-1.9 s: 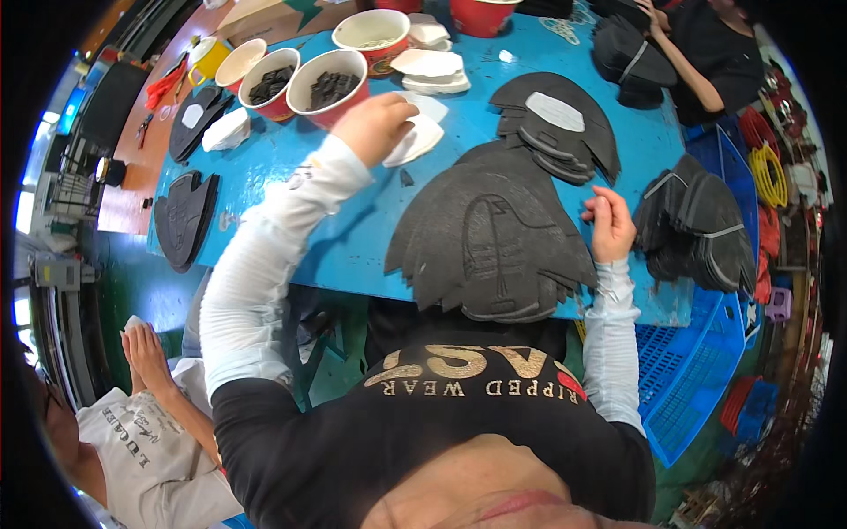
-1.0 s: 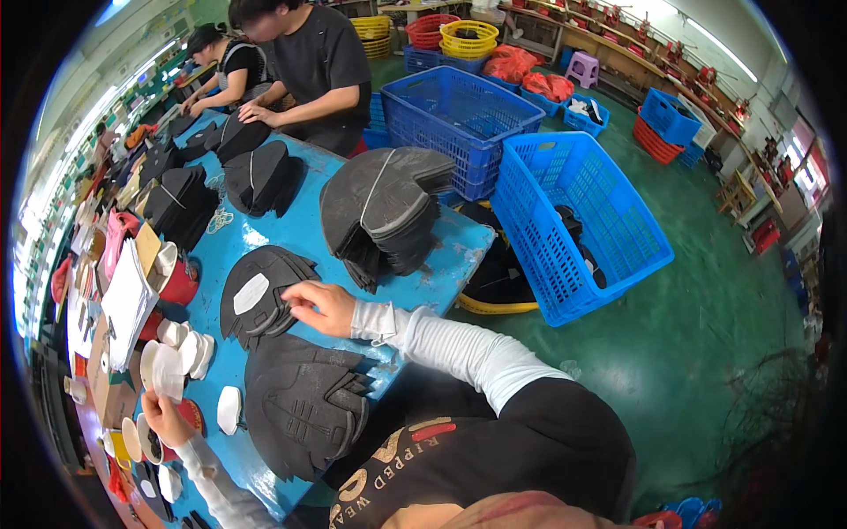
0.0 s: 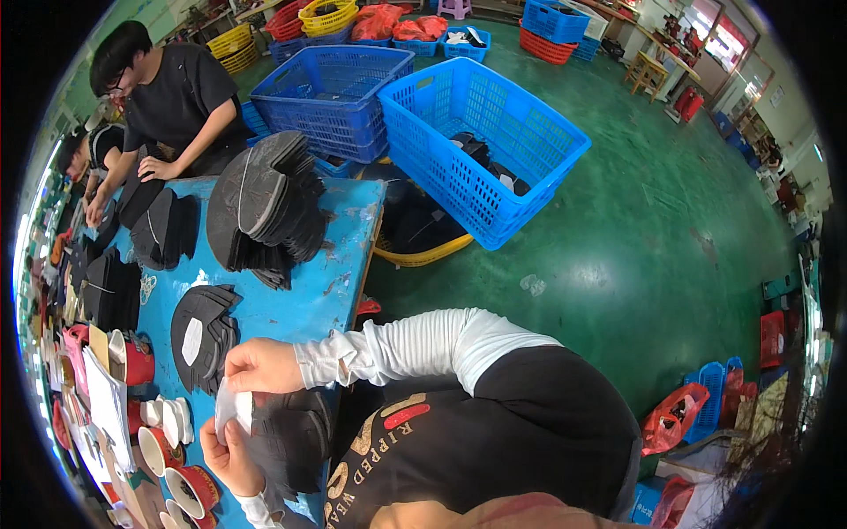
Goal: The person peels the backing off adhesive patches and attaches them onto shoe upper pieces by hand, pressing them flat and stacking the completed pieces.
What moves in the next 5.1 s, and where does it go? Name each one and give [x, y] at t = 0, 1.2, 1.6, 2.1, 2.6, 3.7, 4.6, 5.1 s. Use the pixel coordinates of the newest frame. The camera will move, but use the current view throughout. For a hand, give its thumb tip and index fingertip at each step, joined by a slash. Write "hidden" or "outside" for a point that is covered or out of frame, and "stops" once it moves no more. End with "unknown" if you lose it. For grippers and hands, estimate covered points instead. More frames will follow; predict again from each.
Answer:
white adhesive patch: [233, 409] [232, 478] [252, 470] [278, 494] [319, 504] outside [243, 475] [244, 447]
frayed white backing sheet: hidden [230, 475] [246, 462] [242, 427] [255, 465] hidden hidden hidden
left hand: [225, 422]/[222, 417] [261, 488]/[257, 485] [260, 482]/[256, 473] [266, 512]/[258, 517] [262, 482]/[271, 467] outside [250, 500]/[233, 502] [262, 470]/[244, 468]
right hand: [233, 389]/[234, 388] [258, 481]/[256, 482] [243, 450]/[246, 452] [233, 412]/[227, 403] [260, 446]/[251, 452] outside/[173, 524] [230, 448]/[233, 447] [228, 420]/[231, 417]

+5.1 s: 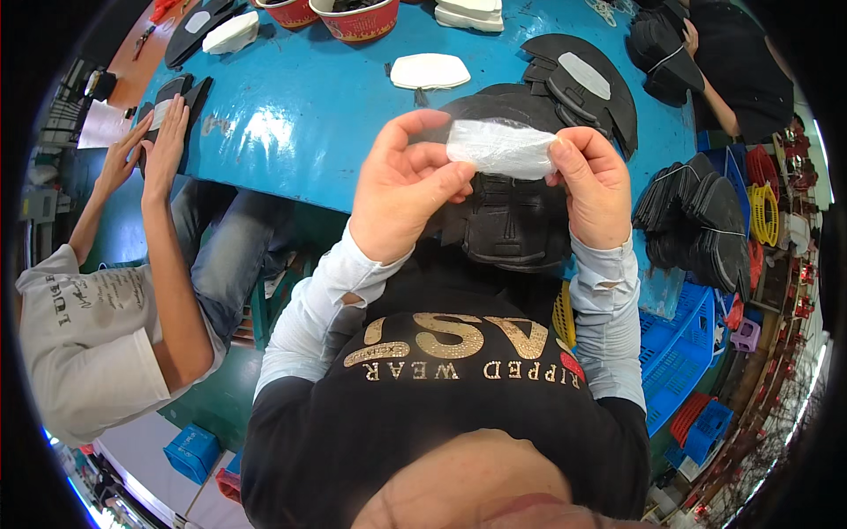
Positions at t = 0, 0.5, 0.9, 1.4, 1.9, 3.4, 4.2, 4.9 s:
white adhesive patch: [500, 148] [515, 157] [509, 144] [501, 132] [497, 156] [588, 140] [524, 136] [499, 179]
left hand: [464, 170]/[446, 121] [511, 205]/[511, 165] [488, 179]/[493, 160] [480, 167]/[485, 152] [470, 155]/[477, 152] outside [468, 144]/[507, 121] [442, 215]/[466, 179]
right hand: [557, 148]/[549, 144] [515, 159]/[519, 162] [511, 159]/[500, 158] [498, 154]/[493, 154] [507, 167]/[504, 164] [621, 162]/[627, 159] [556, 155]/[555, 143] [536, 186]/[538, 172]

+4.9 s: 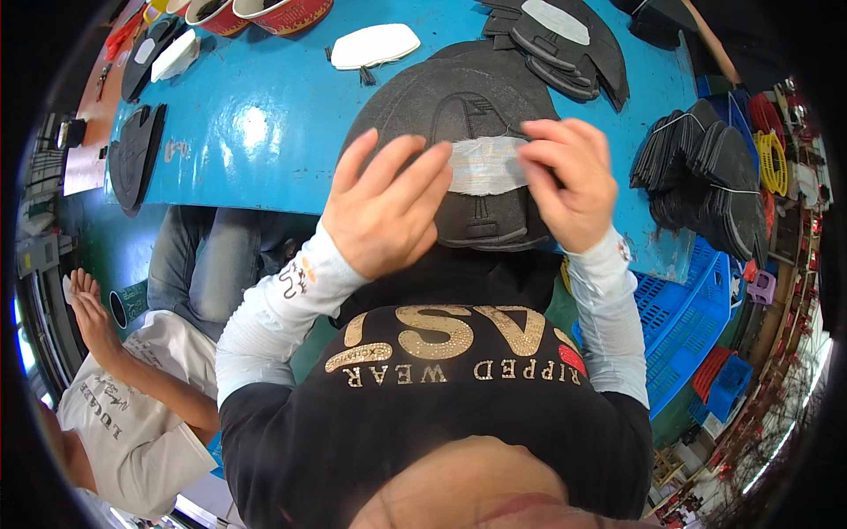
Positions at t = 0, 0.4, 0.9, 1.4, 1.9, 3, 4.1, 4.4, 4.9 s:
white adhesive patch: [487, 165] [474, 165] [483, 165] [483, 166] [482, 172] [477, 222] [483, 207] [483, 226] [475, 247]
left hand: [429, 215]/[449, 171] [456, 259]/[443, 159] [441, 160]/[443, 138] [439, 162]/[450, 132] [453, 168]/[461, 139] [429, 238]/[434, 225] [431, 216]/[438, 201] [428, 243]/[442, 235] [429, 265]/[440, 260]
right hand: [531, 165]/[530, 150] [480, 210]/[497, 130] [526, 148]/[534, 138] [526, 153]/[541, 135] [504, 187]/[516, 180] [492, 254]/[506, 247] [515, 228]/[509, 206] [515, 233]/[517, 204] [500, 244]/[509, 237]

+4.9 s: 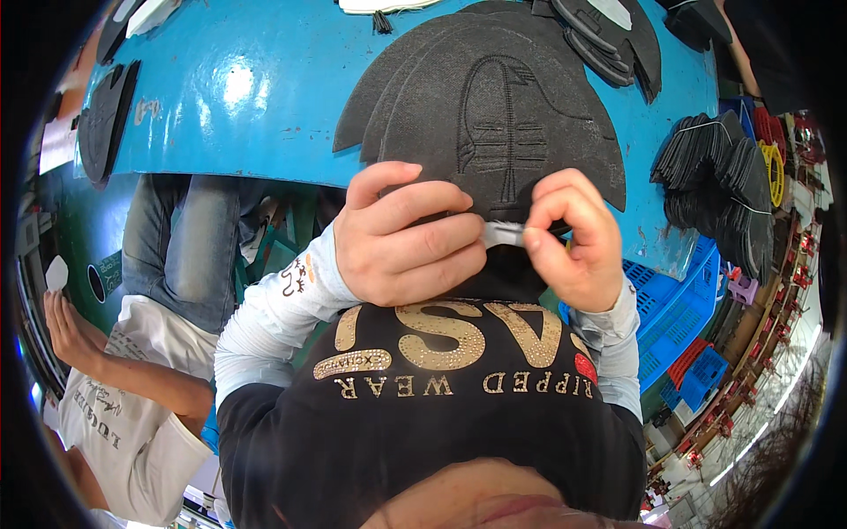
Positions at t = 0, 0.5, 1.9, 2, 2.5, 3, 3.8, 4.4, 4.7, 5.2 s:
white adhesive patch: [504, 235] [490, 234] [512, 223] [508, 195] [522, 164] [503, 142] [515, 132] [507, 138] [502, 142] [631, 18]
black shoe upper: [502, 120] [502, 120] [502, 120] [502, 120] [502, 120] [502, 120] [502, 120] [502, 120] [502, 118] [654, 10]
left hand: [450, 252]/[466, 249] [431, 235]/[449, 226] [460, 212]/[478, 210] [462, 182]/[472, 174] [468, 159]/[475, 153] [447, 142]/[457, 124] [497, 253]/[512, 139] [552, 226]/[562, 120] [463, 135]/[401, 20] [359, 183]/[316, 120]
right hand: [530, 234]/[542, 228] [518, 169]/[520, 159] [527, 233]/[552, 218] [545, 188]/[559, 182] [545, 167]/[561, 167] [536, 131]/[558, 122] [530, 198]/[567, 102] [573, 137]/[591, 111] [570, 138]/[589, 126] [697, 61]/[700, 65]

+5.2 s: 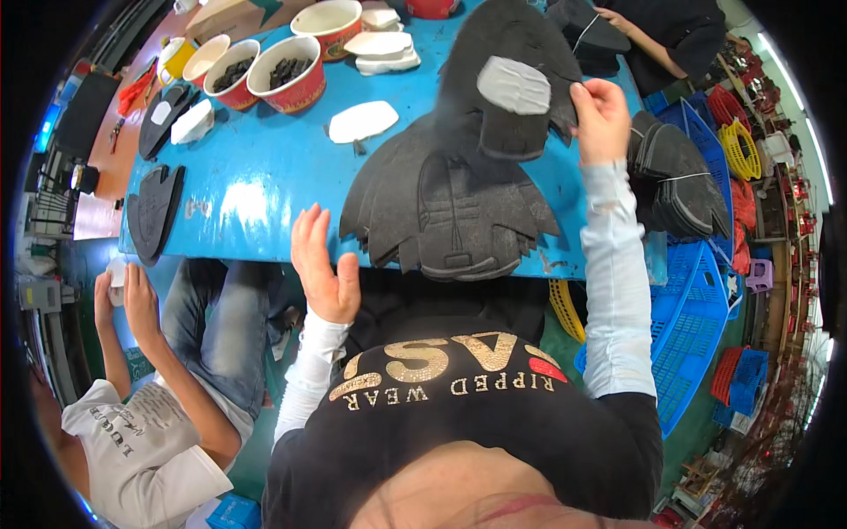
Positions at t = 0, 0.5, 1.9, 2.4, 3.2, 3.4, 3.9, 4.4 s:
stack of black shoe uppers: [447, 201] [459, 202] [462, 171] [461, 202] [474, 178] [463, 176] [457, 199] [457, 199]
white adhesive patch: hidden hidden hidden hidden hidden hidden [365, 120] [390, 117]
left hand: [353, 253]/[322, 215] [413, 266]/[380, 210] [401, 221]/[356, 122] [422, 227]/[385, 161] [431, 234]/[378, 146] [430, 193]/[387, 137] [368, 153]/[361, 135] [385, 120]/[379, 117]
right hand: [571, 89]/[577, 90] [562, 82]/[577, 80] [523, 232]/[540, 167] [506, 246]/[521, 170] [535, 214]/[543, 161] [526, 185]/[525, 154] [560, 157]/[554, 147] unknown

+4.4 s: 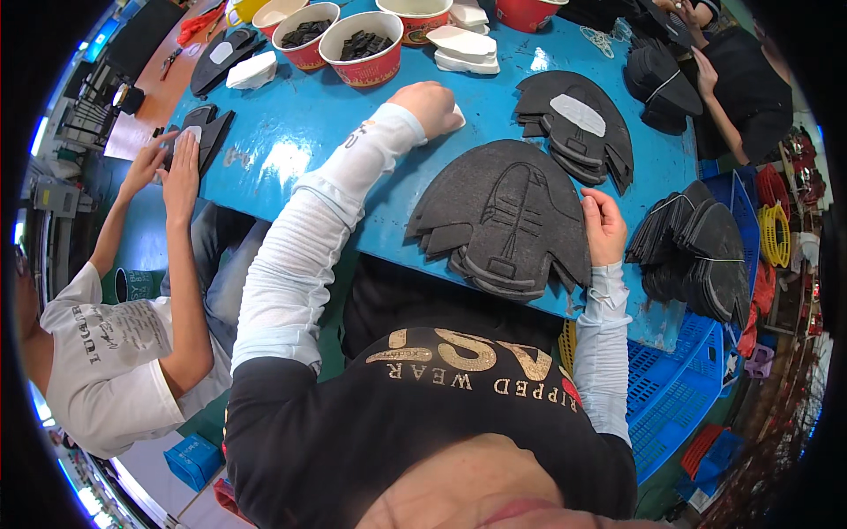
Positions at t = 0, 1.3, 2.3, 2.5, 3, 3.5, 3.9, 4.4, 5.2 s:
white adhesive patch: [454, 116] [443, 101] [438, 129] [483, 168] [528, 217] [521, 233] [499, 231] [488, 290] [505, 202]
smooth white backing paper: hidden hidden hidden hidden hidden hidden [480, 208] [445, 207] hidden
left hand: [448, 118]/[442, 114] [439, 87]/[435, 81] [413, 94]/[424, 96] [455, 130]/[468, 133] [507, 214]/[504, 186] [513, 258]/[514, 227] [458, 193]/[468, 188] [422, 179]/[428, 175] [420, 218]/[455, 208]

